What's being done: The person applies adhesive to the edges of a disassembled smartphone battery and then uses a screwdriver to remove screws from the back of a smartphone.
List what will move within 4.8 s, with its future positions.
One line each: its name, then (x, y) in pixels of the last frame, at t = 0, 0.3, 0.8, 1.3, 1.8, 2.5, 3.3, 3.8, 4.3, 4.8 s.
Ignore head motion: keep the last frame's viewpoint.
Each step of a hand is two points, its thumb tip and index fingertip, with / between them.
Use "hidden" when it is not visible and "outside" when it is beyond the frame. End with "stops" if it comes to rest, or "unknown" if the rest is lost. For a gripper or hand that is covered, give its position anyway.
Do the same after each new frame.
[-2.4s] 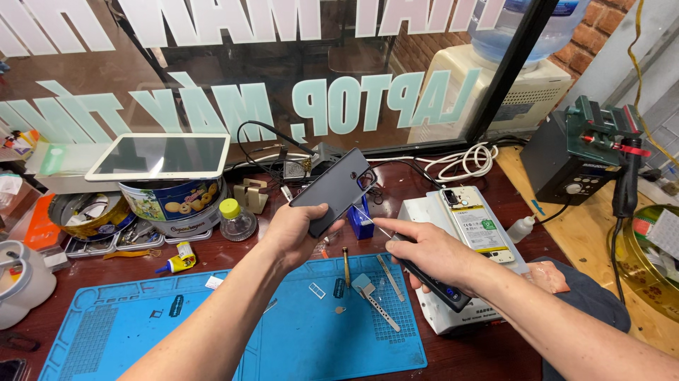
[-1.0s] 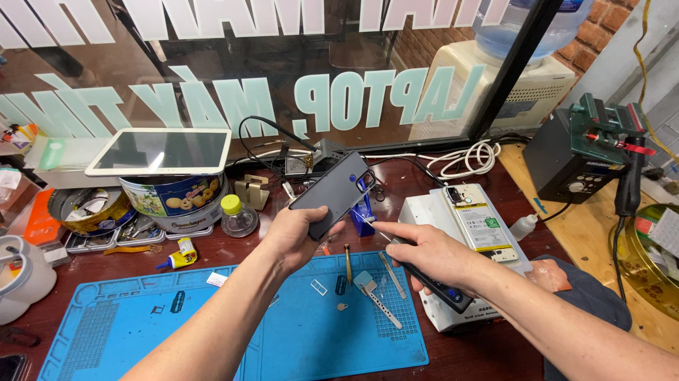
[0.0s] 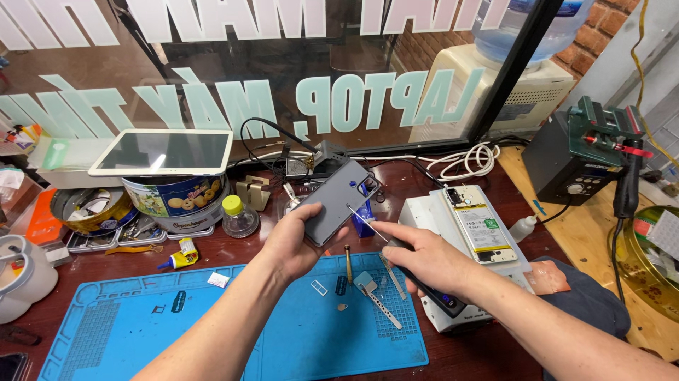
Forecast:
dark gray phone back cover: (336, 202) (339, 207) (316, 260) (314, 287) hidden hidden hidden (337, 273) (380, 221) (347, 173)
black electric screwdriver: (421, 277) (410, 292) (413, 297) (377, 313) (406, 285) (497, 263) (487, 277) (440, 278) (418, 245) (425, 227)
left hand: (316, 203)/(330, 202) (301, 194)/(331, 198) (318, 262)/(308, 251) (327, 234)/(339, 243) (366, 220)/(371, 226) (374, 248)/(370, 247) (364, 249)/(360, 250) (330, 294)/(313, 273) (359, 215)/(369, 222) (331, 182)/(347, 181)
right hand: (384, 253)/(371, 224) (375, 277)/(355, 246) (378, 267)/(371, 248) (348, 285)/(347, 265) (374, 264)/(372, 234) (459, 242)/(449, 224) (453, 253)/(442, 237) (398, 255)/(391, 244) (398, 204)/(383, 198) (387, 198)/(384, 173)

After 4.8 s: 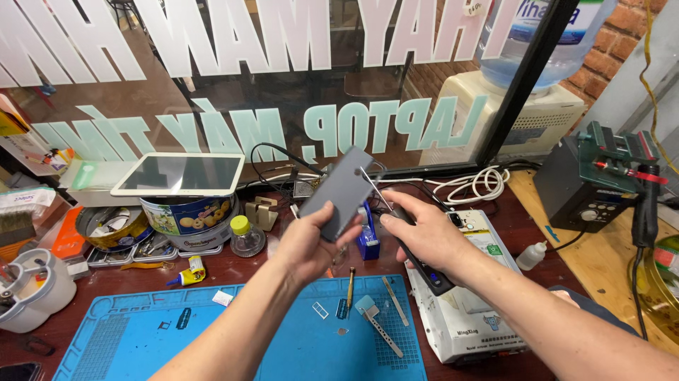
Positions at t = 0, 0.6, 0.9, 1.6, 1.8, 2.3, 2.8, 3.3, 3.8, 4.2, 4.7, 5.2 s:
dark gray phone back cover: (338, 195) (348, 188) (351, 190) (348, 192) (347, 191) (349, 190) (349, 192) (359, 190) (366, 190) (365, 199) (348, 197) (326, 188)
black electric screwdriver: (418, 249) (443, 270) (446, 274) (443, 277) (442, 278) (438, 281) (434, 288) (437, 295) (440, 302) (428, 279) (432, 255) (445, 280)
left hand: (329, 203)/(345, 202) (335, 196)/(345, 194) (336, 196)/(347, 193) (334, 197)/(345, 195) (333, 197)/(346, 195) (334, 196)/(345, 194) (336, 197)/(347, 195) (344, 197)/(357, 192) (351, 197)/(364, 194) (354, 206)/(364, 201) (353, 198)/(373, 197) (320, 179)/(348, 182)
right hand: (379, 219)/(379, 195) (404, 252)/(387, 214) (405, 255)/(391, 222) (400, 258)/(382, 221) (397, 259)/(379, 223) (395, 263)/(376, 226) (389, 268)/(373, 234) (397, 273)/(378, 240) (401, 282)/(380, 247) (400, 245)/(389, 219) (396, 229)/(385, 200) (403, 258)/(388, 225)

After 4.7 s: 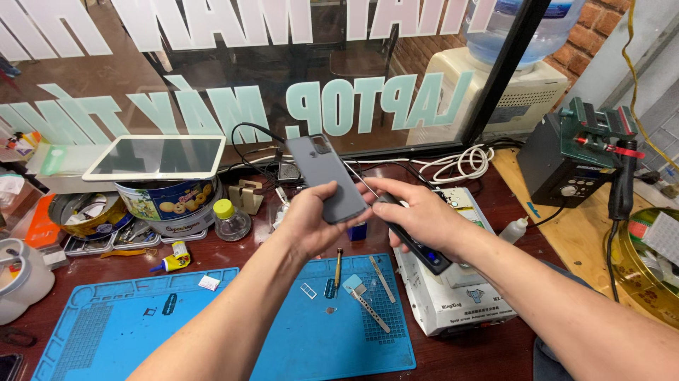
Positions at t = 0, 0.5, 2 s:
dark gray phone back cover: (325, 178) (301, 170) (308, 164)
black electric screwdriver: (411, 233) (424, 257) (428, 257)
left hand: (332, 180)/(352, 178) (296, 161)/(326, 164) (304, 158)/(329, 167)
right hand: (375, 209)/(363, 180) (383, 238)/(367, 206) (387, 244)/(368, 211)

